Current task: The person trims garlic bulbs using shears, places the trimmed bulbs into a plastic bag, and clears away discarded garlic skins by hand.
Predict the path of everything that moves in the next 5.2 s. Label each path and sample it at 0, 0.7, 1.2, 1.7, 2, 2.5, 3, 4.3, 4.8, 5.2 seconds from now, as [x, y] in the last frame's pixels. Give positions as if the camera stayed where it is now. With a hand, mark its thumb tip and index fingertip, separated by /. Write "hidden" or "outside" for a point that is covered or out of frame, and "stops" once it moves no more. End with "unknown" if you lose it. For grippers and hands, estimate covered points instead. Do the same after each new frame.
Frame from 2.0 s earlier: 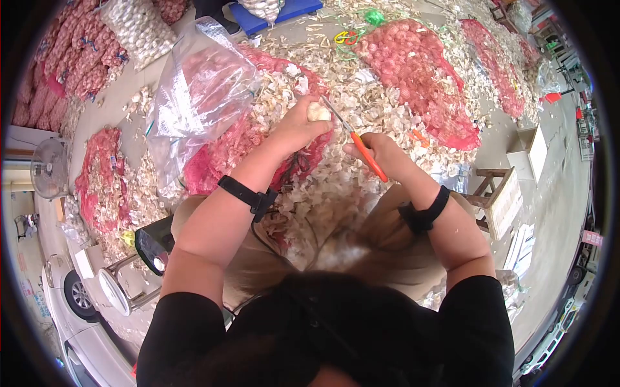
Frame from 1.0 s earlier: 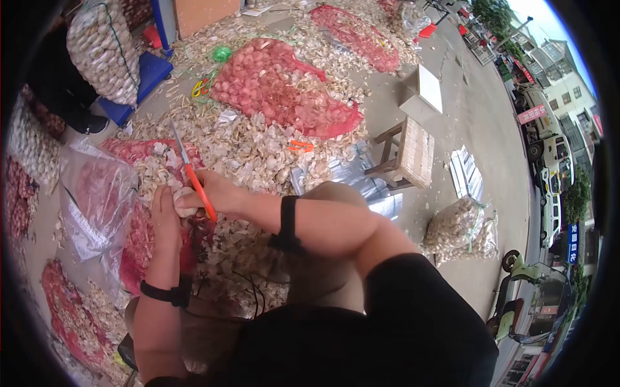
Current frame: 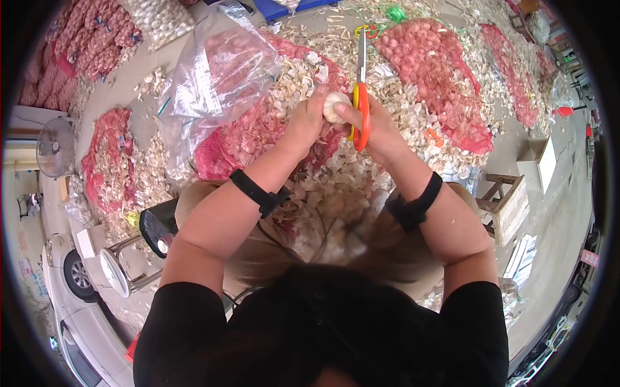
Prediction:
orange and yellow shears: [361, 89] [356, 93] [354, 99] [362, 87] [368, 93] [360, 86] [359, 91] [358, 92] [370, 79] [385, 72]
white garlic bulb: [336, 107] [338, 116] [346, 117] [342, 104] [346, 106] [336, 109] [340, 109] [343, 108] [271, 53] hidden
left hand: [321, 87]/[336, 115] [332, 93]/[334, 104] [342, 102]/[345, 115] [337, 119]/[330, 119] [346, 118]/[341, 111] [323, 85]/[342, 102] [346, 107]/[337, 104] [340, 118]/[345, 96] [270, 48]/[279, 57] [264, 61]/[267, 60]
right hand: [337, 108]/[340, 100] [341, 116]/[334, 107] [341, 118]/[342, 112] [347, 106]/[343, 101] [354, 103]/[346, 107] [344, 112]/[338, 96] [347, 109]/[344, 104] [355, 95]/[342, 105] [363, 81]/[354, 97] [376, 75]/[362, 88]

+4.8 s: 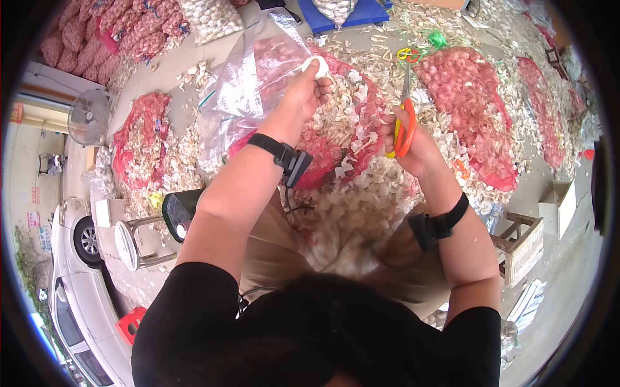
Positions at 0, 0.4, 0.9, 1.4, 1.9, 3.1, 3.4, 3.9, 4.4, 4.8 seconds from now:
orange and yellow shears: [405, 104] [419, 100] [410, 101] [400, 101] [390, 132] [400, 143] [407, 144] [404, 131] [422, 122] [427, 121]
white garlic bulb: hidden hidden hidden hidden [345, 129] [363, 130] [381, 136] [389, 151] [397, 136] [400, 133]
left hand: [315, 62]/[322, 72] [307, 73]/[311, 72] [299, 131]/[296, 127] [321, 137]/[319, 123] [343, 120]/[352, 116] [357, 123]/[368, 126] [377, 127]/[385, 129] [389, 133]/[396, 142] [374, 125]/[379, 132] [402, 143]/[386, 140]
right hand: [398, 106]/[388, 120] [410, 102]/[397, 113] [400, 105]/[388, 117] [390, 109]/[382, 119] [389, 153]/[408, 129] [404, 163]/[418, 145] [405, 157]/[421, 155] [389, 139]/[385, 146] [406, 128]/[393, 131] [411, 127]/[399, 130]

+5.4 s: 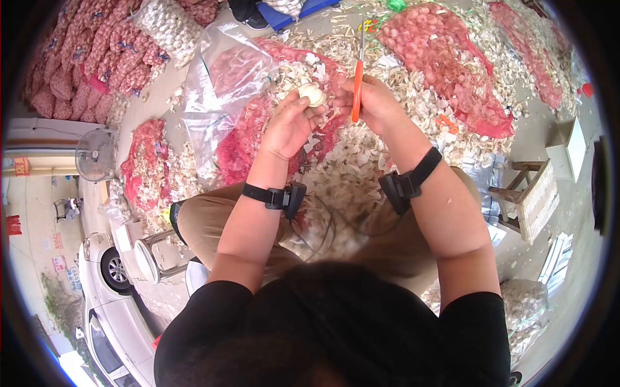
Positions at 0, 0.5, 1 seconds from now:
orange and yellow shears: [359, 68] [359, 59] [348, 58]
white garlic bulb: [311, 96] [240, 61] hidden
left hand: [307, 101]/[312, 84] [231, 60]/[244, 56] [296, 117]/[298, 118]

